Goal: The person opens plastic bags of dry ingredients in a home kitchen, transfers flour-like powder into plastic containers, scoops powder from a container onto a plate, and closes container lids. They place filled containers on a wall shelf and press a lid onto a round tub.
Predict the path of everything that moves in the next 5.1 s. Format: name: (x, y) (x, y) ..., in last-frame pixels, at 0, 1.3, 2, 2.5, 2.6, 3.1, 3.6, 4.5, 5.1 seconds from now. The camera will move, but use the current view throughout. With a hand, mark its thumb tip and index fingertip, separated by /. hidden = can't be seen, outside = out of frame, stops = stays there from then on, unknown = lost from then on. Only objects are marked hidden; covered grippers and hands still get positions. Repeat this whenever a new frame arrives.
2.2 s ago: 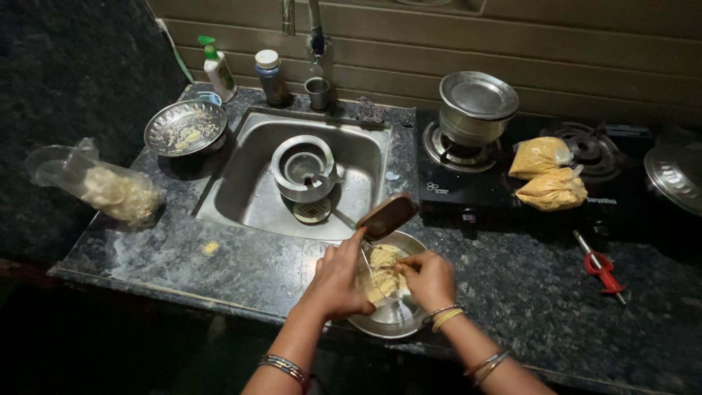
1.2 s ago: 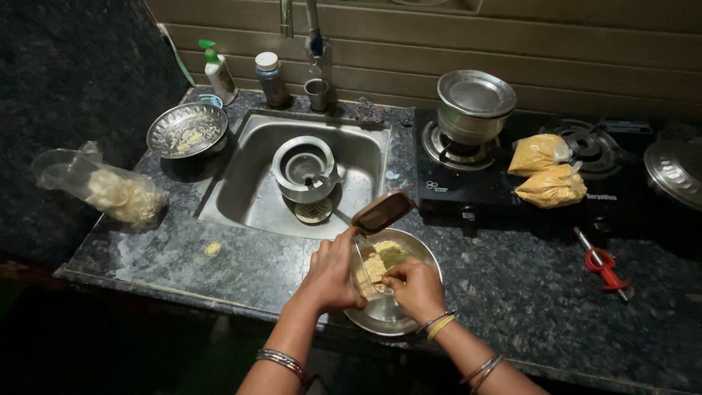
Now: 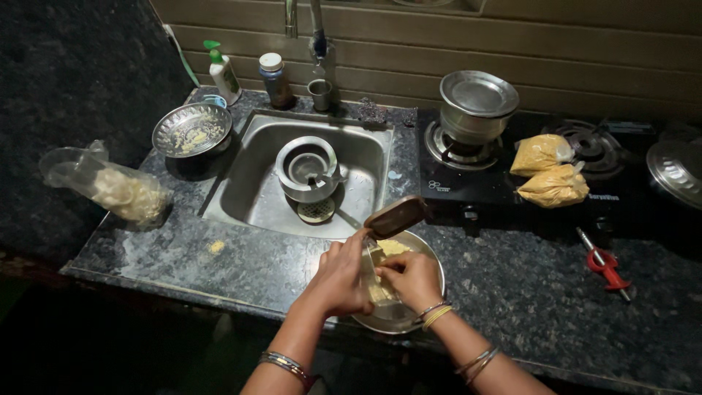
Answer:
left hand: (368, 310)/(362, 229) (371, 307)/(368, 237) (375, 303)/(369, 234) (374, 301)/(372, 233) (377, 299)/(376, 234) (374, 300)/(370, 240) (371, 303)/(366, 245) (378, 302)/(367, 243) (372, 310)/(365, 241)
right hand: (379, 271)/(384, 265) (399, 277)/(406, 271) (387, 292)/(391, 285) (412, 274)/(415, 268) (400, 285)/(401, 277) (388, 283)/(392, 276) (376, 287)/(378, 279) (375, 269)/(379, 261) (384, 269)/(383, 269)

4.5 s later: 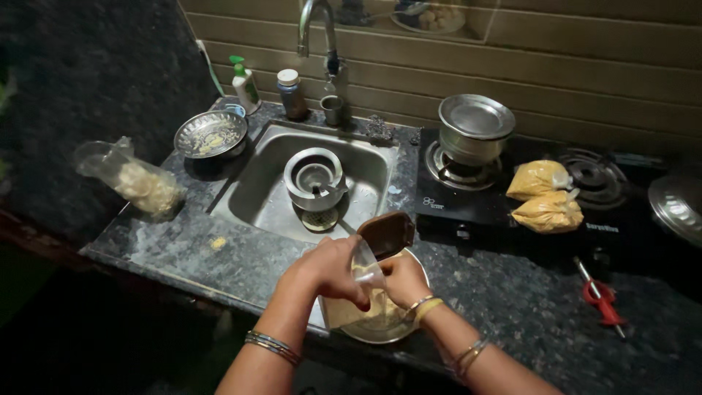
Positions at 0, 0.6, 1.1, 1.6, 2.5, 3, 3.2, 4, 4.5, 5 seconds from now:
clear plastic container with brown hinged lid: (356, 283) (358, 287) (364, 285) (362, 290) (359, 277) (358, 277) (361, 273) (358, 263) (353, 268) (330, 265)
left hand: (362, 309)/(360, 252) (355, 316)/(358, 250) (350, 312)/(365, 249) (338, 313)/(362, 257) (340, 305)/(368, 246) (340, 307)/(367, 251) (342, 305)/(371, 245) (345, 298)/(365, 243) (346, 293)/(361, 239) (322, 291)/(344, 214)
right hand: (369, 279)/(374, 273) (377, 281)/(378, 281) (389, 293)/(388, 296) (383, 284)/(384, 281) (395, 284)/(395, 280) (393, 287)/(390, 283) (393, 283)/(388, 280) (377, 284)/(375, 288) (389, 279)/(382, 282) (409, 256)/(410, 265)

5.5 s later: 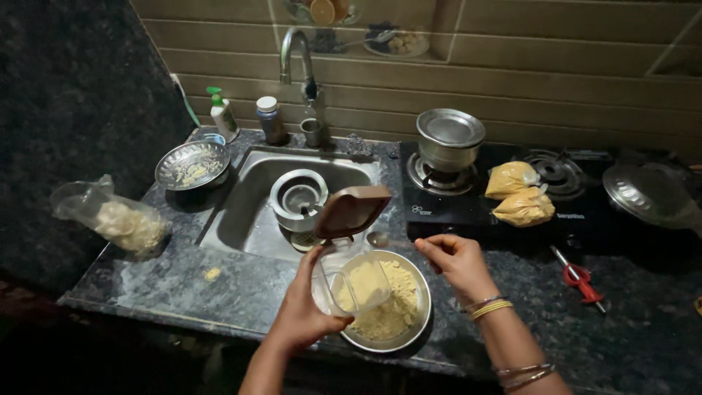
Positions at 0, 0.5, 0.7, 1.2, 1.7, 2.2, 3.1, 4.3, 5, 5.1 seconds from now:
clear plastic container with brown hinged lid: (351, 274) (361, 265) (363, 241) (379, 229) (373, 236) (372, 239) (369, 238) (494, 295) (474, 249) (459, 238)
small steel spoon: (395, 242) (364, 255) hidden hidden hidden hidden (407, 269) (585, 303) (524, 241) (504, 228)
left hand: (349, 318)/(320, 245) (354, 309)/(341, 227) (345, 281)/(362, 200) (346, 258)/(409, 195) (405, 256)/(429, 240) (405, 255)/(429, 240) (343, 274)/(401, 198) (469, 330)/(476, 254) (485, 291)/(430, 213) (473, 277)/(414, 207)
right hand: (419, 244)/(417, 248) (382, 261)/(374, 253) (374, 260)/(366, 254) (388, 250)/(392, 245) (413, 266)/(416, 266) (421, 254)/(421, 247) (434, 275)/(431, 270) (605, 267)/(601, 264) (550, 220)/(535, 223) (534, 221)/(525, 221)

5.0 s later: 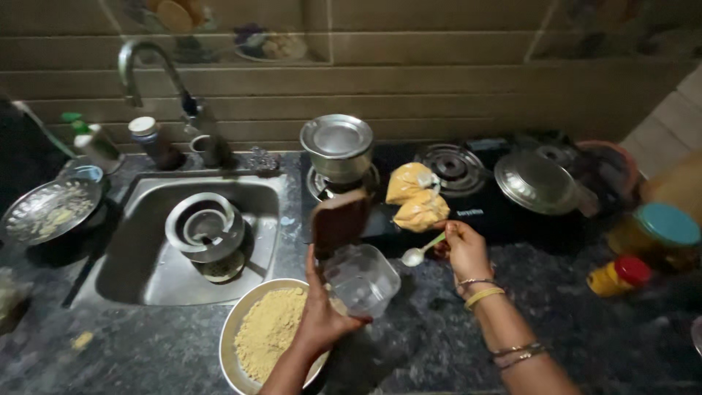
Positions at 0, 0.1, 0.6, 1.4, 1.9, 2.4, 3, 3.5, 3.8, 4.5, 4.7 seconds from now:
clear plastic container with brown hinged lid: (358, 276) (341, 266) (329, 245) (317, 263) (324, 318) (415, 371) outside outside outside outside outside
small steel spoon: (424, 249) (409, 235) (368, 225) (352, 233) stops
left hand: (372, 321)/(308, 243) (358, 308)/(288, 239) (348, 285)/(270, 226) (331, 311)/(270, 228) (326, 362)/(304, 249) outside/(391, 288) outside outside outside outside outside
right hand: (448, 224)/(436, 227) (437, 224)/(429, 224) (387, 236)/(387, 231) (390, 210)/(394, 208) (453, 245)/(422, 235) (471, 378)/(447, 356) outside outside outside outside outside

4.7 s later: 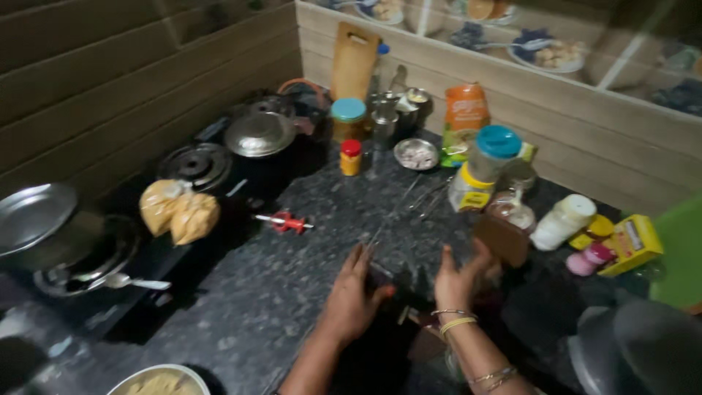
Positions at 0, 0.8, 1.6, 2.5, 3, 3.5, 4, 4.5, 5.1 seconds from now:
round steel plate of yellow flour: (160, 390) outside outside outside stops
left hand: (387, 289)/(368, 245) outside outside outside (39, 378)/outside (197, 87)/(151, 22) outside outside outside
right hand: (445, 247)/(480, 238) (217, 372)/(221, 357) outside outside outside (135, 14)/outside outside outside outside

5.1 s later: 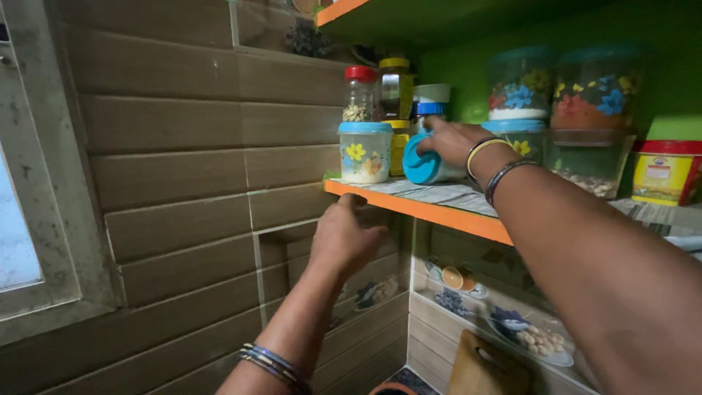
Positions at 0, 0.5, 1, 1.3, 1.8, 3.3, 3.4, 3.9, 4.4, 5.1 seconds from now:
round plastic tub with blue lid: (433, 159) (444, 158) (364, 170) outside hidden hidden hidden hidden hidden hidden
left hand: (383, 232)/(357, 201) (380, 224)/(361, 200) (378, 269)/(264, 177) outside unknown
right hand: (442, 158)/(419, 157) (445, 167)/(429, 148) (380, 147)/(415, 121) outside unknown

